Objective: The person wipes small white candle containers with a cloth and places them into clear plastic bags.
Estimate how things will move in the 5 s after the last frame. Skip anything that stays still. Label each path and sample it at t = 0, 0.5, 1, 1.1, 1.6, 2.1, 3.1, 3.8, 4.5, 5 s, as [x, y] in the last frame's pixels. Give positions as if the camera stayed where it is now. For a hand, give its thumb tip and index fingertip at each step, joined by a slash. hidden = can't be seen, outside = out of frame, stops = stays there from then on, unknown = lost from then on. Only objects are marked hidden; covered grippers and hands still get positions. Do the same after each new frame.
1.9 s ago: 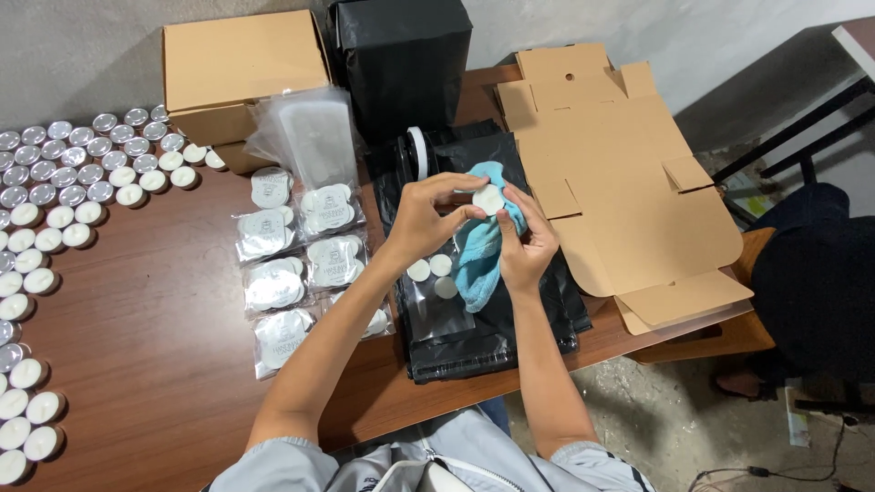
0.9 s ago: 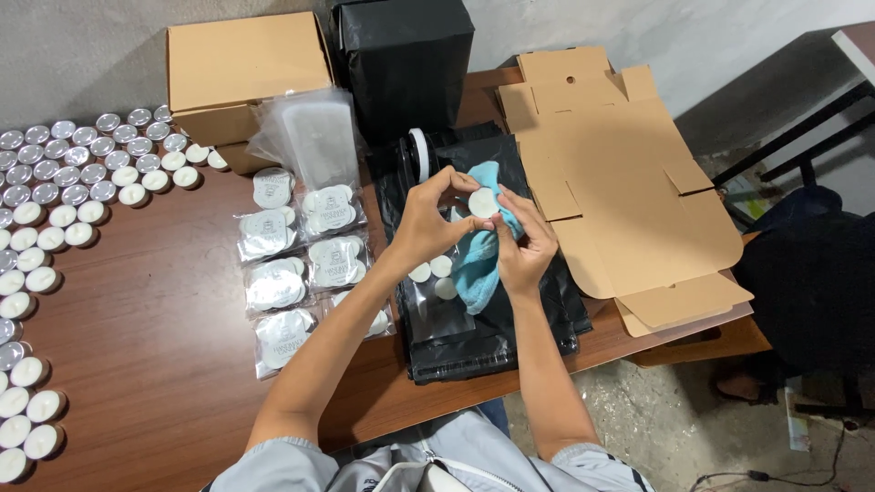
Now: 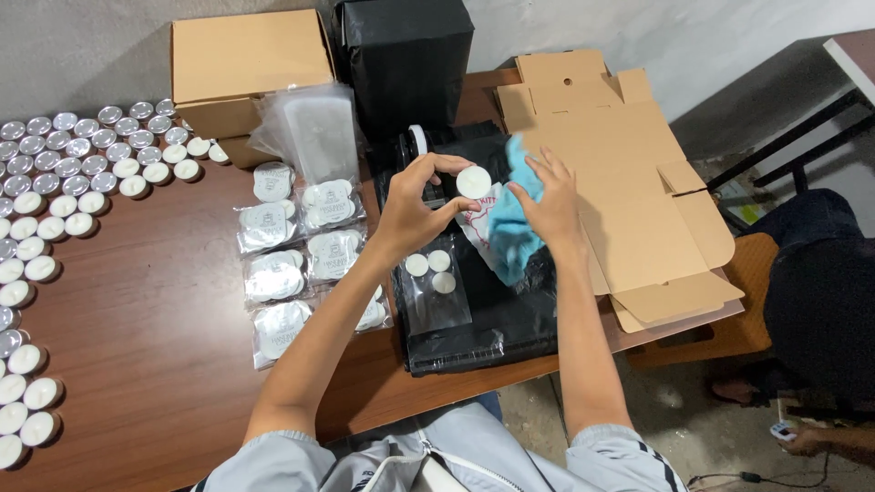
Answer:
white tealight candle: [473, 182] [455, 244] [468, 321] [460, 329] [446, 336] [440, 320] [418, 287] stops
left hand: [483, 202]/[464, 170] [453, 258]/[444, 233] [414, 327]/[412, 314] [416, 322]/[413, 318] [416, 321]/[414, 319] [420, 316]/[421, 311] [420, 319]/[419, 317] [413, 308]/[412, 296] [425, 234]/[410, 125] [422, 232]/[421, 133]
right hand: [509, 184]/[526, 159] [455, 249]/[456, 223] [457, 349]/[465, 309] [455, 357]/[461, 317] [441, 361]/[447, 329] [433, 339]/[448, 315] [431, 337]/[429, 337] [450, 295]/[452, 292] [430, 201]/[435, 202] [429, 205]/[433, 204]

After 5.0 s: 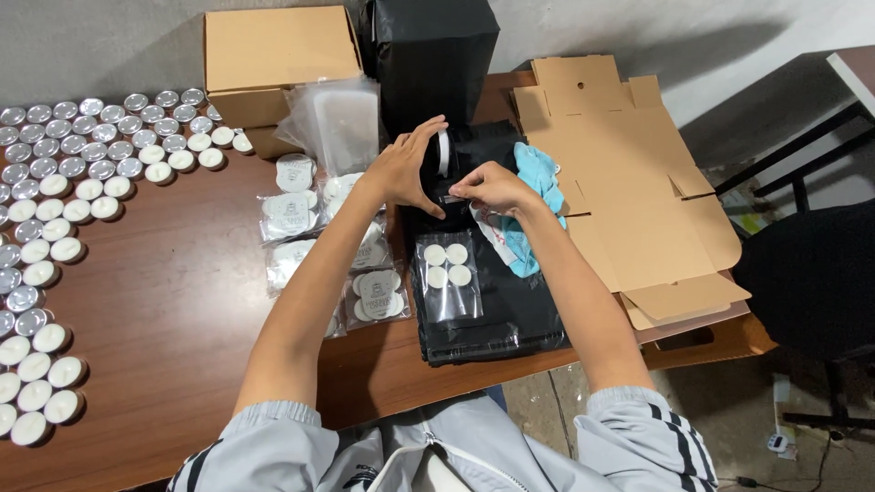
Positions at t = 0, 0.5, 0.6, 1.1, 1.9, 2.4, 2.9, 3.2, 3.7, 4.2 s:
strip of clear tape: hidden [451, 178] [451, 181] [450, 195] [457, 200] [456, 201] [455, 200] [455, 202] [455, 227] [438, 236]
left hand: [444, 222]/[446, 126] [443, 222]/[447, 129] [443, 223]/[447, 129] [445, 221]/[448, 135] [442, 218]/[453, 188] [446, 211]/[441, 199] [443, 210]/[437, 198] [446, 210]/[438, 198] [446, 214]/[447, 195] [440, 236]/[436, 208]
right hand: [450, 197]/[453, 196] [456, 182]/[459, 183] [455, 185]/[454, 182] [457, 198]/[468, 181] [461, 211]/[469, 198] [458, 211]/[469, 199] [456, 205]/[457, 207] [456, 204]/[456, 208] [458, 233]/[458, 226] [443, 249]/[441, 237]

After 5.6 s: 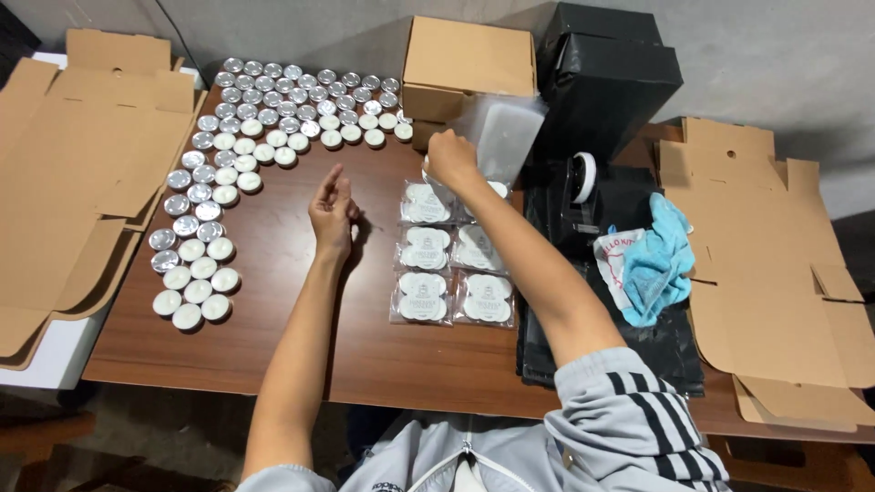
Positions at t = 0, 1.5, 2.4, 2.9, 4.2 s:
clear plastic bag with tealights: hidden [574, 310] [571, 306] [567, 303] [564, 295]
white printed label card: [432, 168] [597, 369] [601, 348] [577, 369] [574, 307]
left hand: [346, 184]/[340, 170] [572, 346]/[562, 335] [579, 344]/[568, 323] [559, 331]/[553, 332] [555, 326]/[552, 326]
right hand: [431, 163]/[439, 157] [608, 382]/[606, 388] [599, 362]/[618, 356] [568, 402]/[576, 377] [565, 351]/[565, 332]

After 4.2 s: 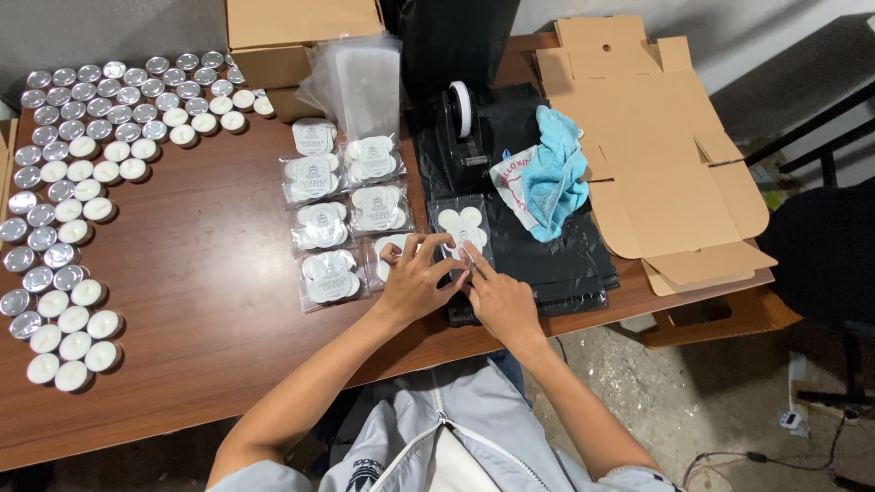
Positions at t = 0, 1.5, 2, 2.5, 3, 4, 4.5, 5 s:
white printed label card: [468, 245] [462, 235] [461, 228] [459, 229] [452, 224] stops
right hand: [471, 289]/[469, 271] [471, 267]/[461, 249] [471, 266]/[462, 238] [465, 263]/[460, 253] [469, 273]/[460, 234] [468, 265]/[463, 232] [460, 263]/[460, 249] [455, 256]/[459, 255]

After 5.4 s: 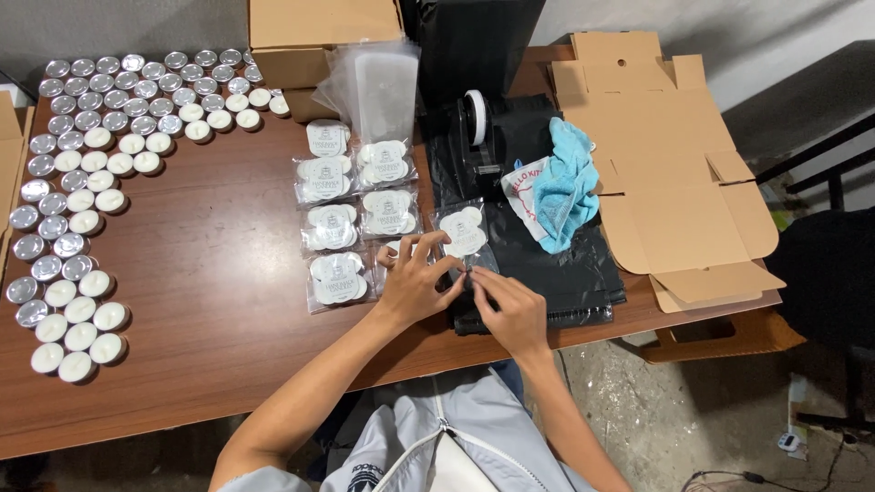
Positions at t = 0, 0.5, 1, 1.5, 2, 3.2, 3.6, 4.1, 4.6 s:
clear plastic bag with tealights: [463, 238] [466, 242] [479, 237] [482, 235] [473, 233] [475, 231] [473, 231] [472, 232] [467, 238]
left hand: [462, 275]/[455, 270] [454, 277]/[439, 280] [458, 232]/[448, 233] [456, 211]/[451, 209] [443, 227]/[435, 215] [457, 215]/[441, 209] [458, 203]/[454, 200] [456, 200]/[453, 198] [442, 205]/[431, 197]
right hand: [474, 283]/[467, 276] [498, 263]/[493, 260] [511, 236]/[519, 240] [508, 211]/[510, 202] [500, 219]/[514, 195] [461, 270]/[464, 247] [464, 272]/[464, 253] [459, 272]/[461, 254] [480, 223]/[489, 215]

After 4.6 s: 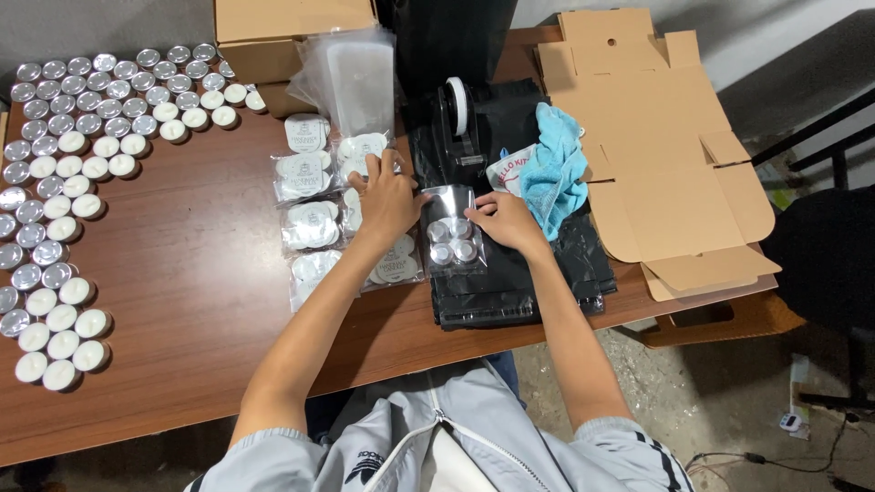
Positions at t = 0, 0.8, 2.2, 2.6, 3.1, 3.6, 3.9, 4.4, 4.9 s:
left hand: [425, 199]/[414, 191] [430, 192]/[422, 186] [434, 222]/[431, 219] [435, 222]/[430, 218] [427, 214]/[423, 213] [421, 209]/[413, 206] [423, 212]/[415, 208] [432, 220]/[420, 217] [432, 231]/[425, 227]
right hand: [465, 215]/[475, 206] [461, 215]/[470, 204] [470, 214]/[473, 199] [473, 214]/[473, 194] [473, 211]/[473, 191] [468, 210]/[468, 198] [470, 208]/[465, 194] [476, 213]/[470, 199] [474, 231]/[470, 229]

